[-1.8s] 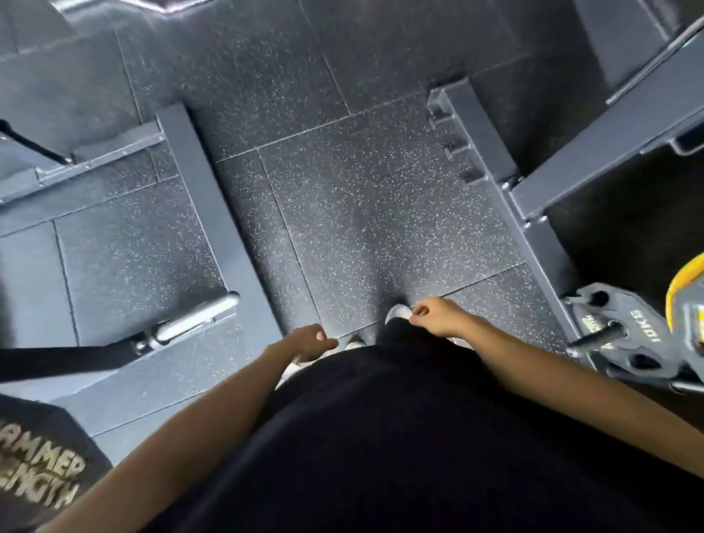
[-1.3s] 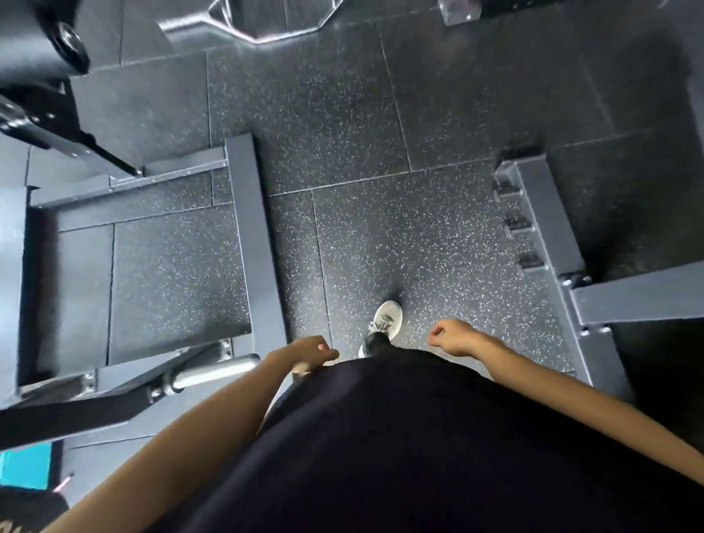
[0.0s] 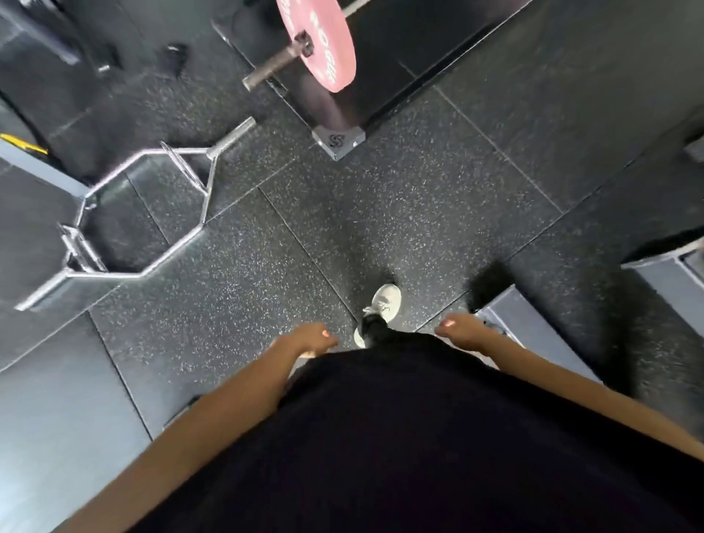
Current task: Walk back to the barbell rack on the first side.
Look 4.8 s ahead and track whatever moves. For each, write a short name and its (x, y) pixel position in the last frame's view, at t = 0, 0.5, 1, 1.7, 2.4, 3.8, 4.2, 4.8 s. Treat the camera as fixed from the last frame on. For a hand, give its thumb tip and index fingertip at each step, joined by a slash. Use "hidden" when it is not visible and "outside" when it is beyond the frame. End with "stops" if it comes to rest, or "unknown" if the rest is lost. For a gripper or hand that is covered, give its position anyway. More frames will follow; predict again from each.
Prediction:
left hand: (338, 339)/(327, 349) (409, 140)/(395, 150) outside outside outside outside outside outside
right hand: (436, 330)/(442, 340) (495, 164)/(495, 175) (601, 29)/(597, 45) outside outside outside outside outside

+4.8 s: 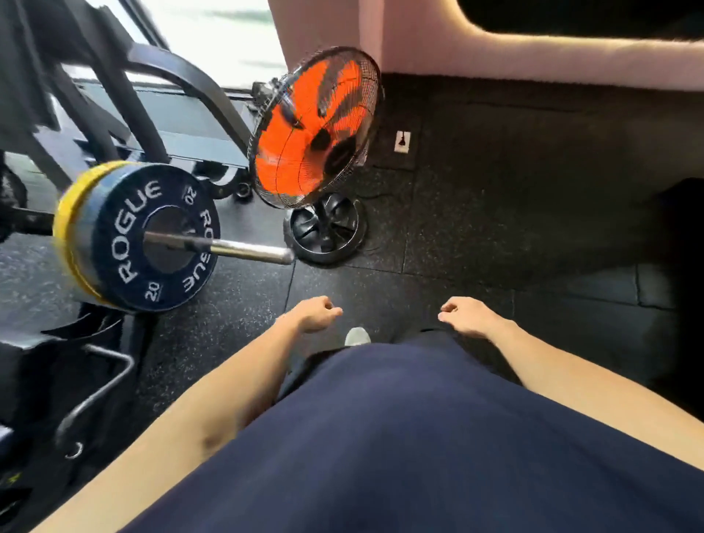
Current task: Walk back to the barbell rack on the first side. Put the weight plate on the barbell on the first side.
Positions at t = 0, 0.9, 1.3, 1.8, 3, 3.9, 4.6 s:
left hand: (340, 310)/(330, 314) (478, 99)/(467, 106) (552, 73)/(540, 78) (703, 19)/(688, 30) unknown
right hand: (439, 318)/(438, 317) (543, 120)/(542, 128) (594, 121)/(592, 135) (686, 91)/(694, 114) unknown

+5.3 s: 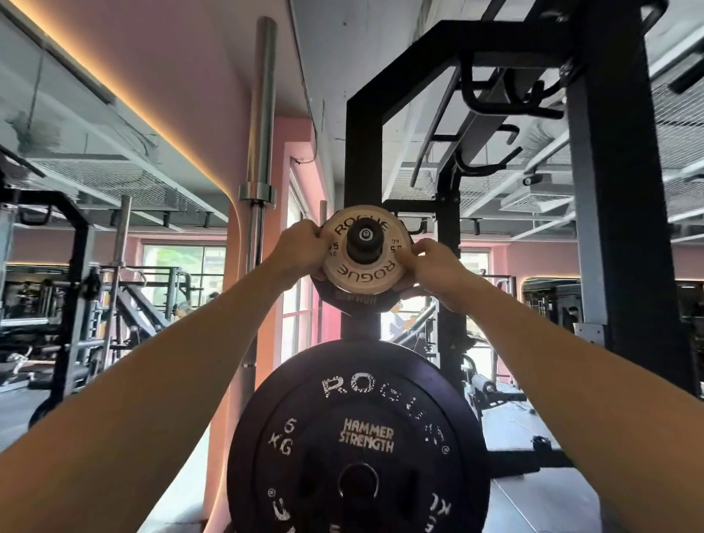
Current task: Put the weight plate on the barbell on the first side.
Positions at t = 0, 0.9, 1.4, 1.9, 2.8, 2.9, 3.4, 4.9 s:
small white Rogue weight plate: (365, 249) outside hidden hidden outside outside outside outside
left hand: (333, 229)/(326, 242) (685, 263)/(644, 263) unknown
right hand: (398, 249)/(404, 258) outside unknown

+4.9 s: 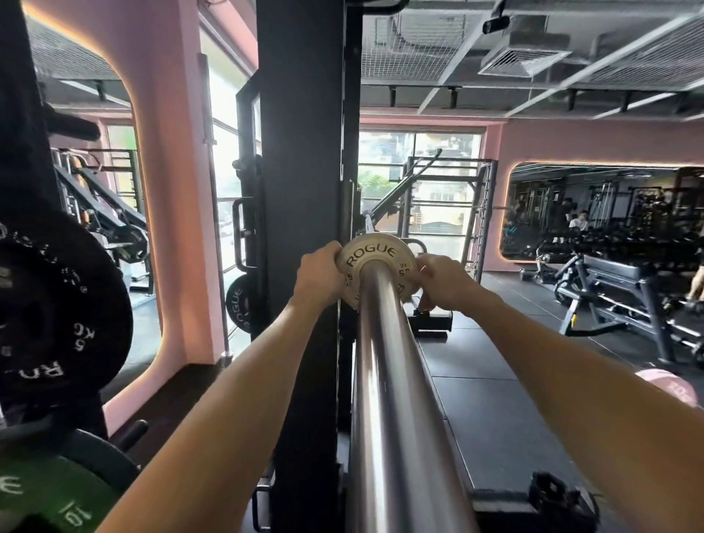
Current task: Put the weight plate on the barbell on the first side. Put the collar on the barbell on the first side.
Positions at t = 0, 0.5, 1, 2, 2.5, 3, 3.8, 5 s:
black barbell collar: (553, 493) (553, 493) (553, 493) (554, 491) (553, 501) (567, 483) outside outside
left hand: (333, 274)/(339, 268) (350, 288)/(336, 277) (478, 402)/(443, 363) (567, 500)/(554, 476) (565, 518)/(555, 504) (575, 516)/(571, 496) outside (313, 515)/(287, 458)
right hand: (409, 273)/(411, 278) (406, 297)/(417, 295) (517, 393)/(533, 365) (599, 500)/(592, 488) (603, 522)/(588, 506) (636, 516)/(624, 505) outside outside

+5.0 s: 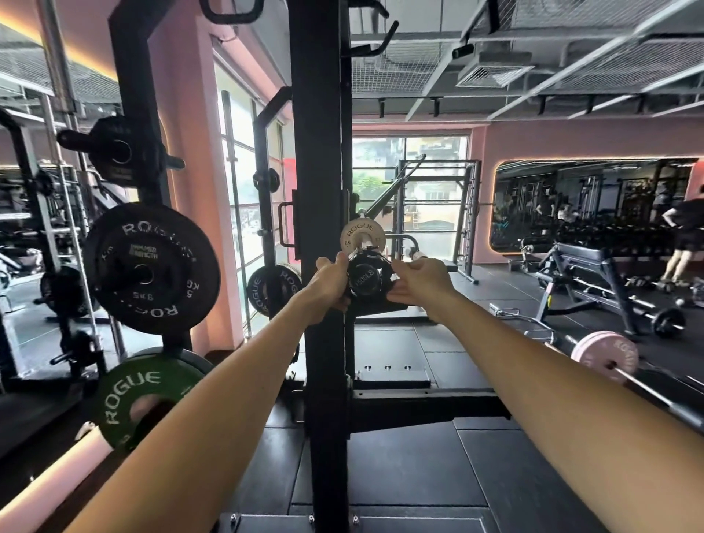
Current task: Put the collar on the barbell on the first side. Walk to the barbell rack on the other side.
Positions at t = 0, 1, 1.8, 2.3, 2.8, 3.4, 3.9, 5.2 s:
black barbell collar: (368, 275) (364, 238) (364, 233) (361, 230) (364, 232) (362, 236) hidden hidden
left hand: (344, 250)/(335, 263) (351, 230)/(342, 242) (354, 228)/(353, 240) (353, 225)/(367, 239) (369, 225)/(374, 232) (347, 281)/(340, 280) (356, 488)/(341, 496) outside
right hand: (392, 262)/(394, 275) (378, 242)/(380, 251) (376, 227)/(373, 228) (370, 231)/(354, 221) (373, 239)/(377, 243) (376, 280)/(382, 280) (398, 525)/(409, 515) outside

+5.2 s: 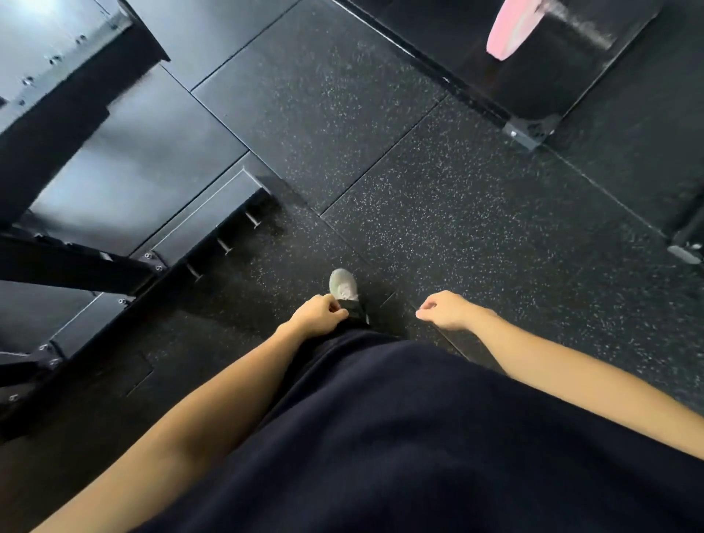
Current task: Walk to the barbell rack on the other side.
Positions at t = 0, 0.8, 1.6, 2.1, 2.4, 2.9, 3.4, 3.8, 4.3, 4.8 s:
left hand: (346, 312)/(338, 314) (299, 98)/(293, 111) outside outside outside outside outside outside outside outside
right hand: (415, 313)/(419, 314) (357, 65)/(362, 74) outside outside outside outside outside outside outside outside

